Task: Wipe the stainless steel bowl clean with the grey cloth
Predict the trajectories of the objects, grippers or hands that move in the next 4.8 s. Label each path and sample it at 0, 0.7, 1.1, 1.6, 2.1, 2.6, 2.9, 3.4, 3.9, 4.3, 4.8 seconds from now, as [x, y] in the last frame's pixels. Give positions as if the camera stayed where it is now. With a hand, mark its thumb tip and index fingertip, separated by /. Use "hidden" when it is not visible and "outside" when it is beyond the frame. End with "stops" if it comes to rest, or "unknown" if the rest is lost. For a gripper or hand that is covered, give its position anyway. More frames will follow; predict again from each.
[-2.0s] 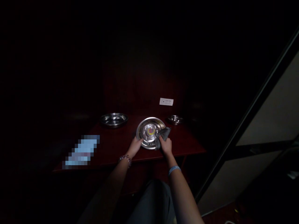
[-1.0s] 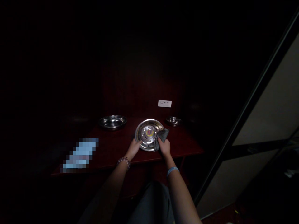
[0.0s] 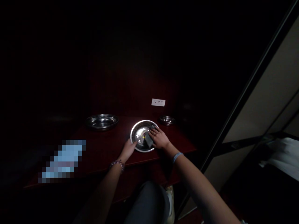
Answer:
stainless steel bowl with colourful sticker: [144, 136] [146, 136] [146, 135] [145, 136] [146, 135] [146, 129] [144, 130] [145, 133] [150, 122] [146, 121] [146, 122]
grey cloth: [149, 139] [158, 136] [162, 135] [159, 136] [159, 136] [157, 135] [153, 136] [158, 136] [154, 132] [153, 128] [154, 128]
left hand: [138, 141]/[138, 136] [138, 141]/[138, 135] [138, 141]/[137, 135] [137, 141]/[137, 136] [139, 138]/[137, 134] [142, 138]/[140, 133] [141, 139]/[141, 135] [138, 138]/[138, 134] [147, 130]/[147, 128] [140, 126]/[142, 125] [141, 127]/[139, 123]

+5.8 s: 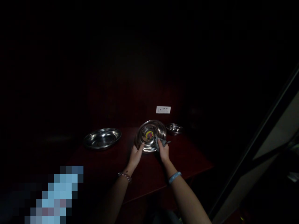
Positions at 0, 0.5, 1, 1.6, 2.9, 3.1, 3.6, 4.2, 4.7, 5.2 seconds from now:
left hand: [144, 143]/[142, 138] [149, 147]/[149, 143] [148, 146]/[145, 141] [150, 147]/[149, 142] [145, 146]/[143, 141] [144, 146]/[143, 141] [144, 145]/[143, 141] [153, 149]/[150, 141] [144, 146]/[145, 144] unknown
right hand: [159, 140]/[157, 141] [157, 141]/[155, 140] [160, 140]/[159, 142] [158, 140]/[156, 140] [159, 141]/[157, 145] [159, 141]/[160, 147] [160, 140]/[159, 145] [161, 141]/[157, 145] [158, 141]/[156, 144] [162, 141]/[159, 146]

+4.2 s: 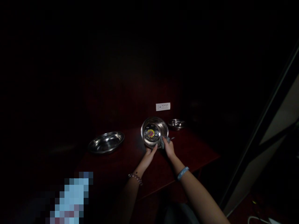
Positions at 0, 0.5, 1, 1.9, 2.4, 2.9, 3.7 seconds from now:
left hand: [157, 146]/[153, 138] [148, 144]/[148, 142] unknown

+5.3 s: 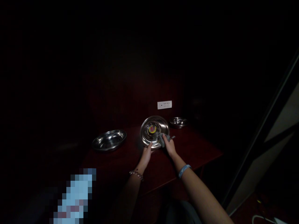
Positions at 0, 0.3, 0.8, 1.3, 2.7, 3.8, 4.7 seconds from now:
grey cloth: [165, 139] [162, 139] [166, 137] [170, 135] [163, 138] [162, 139] [173, 135]
right hand: [163, 135]/[161, 136] [156, 142]/[155, 138] [160, 137]/[160, 134] [166, 134]/[167, 133] [158, 137]/[157, 137] [156, 141]/[156, 139] [167, 134]/[167, 134]

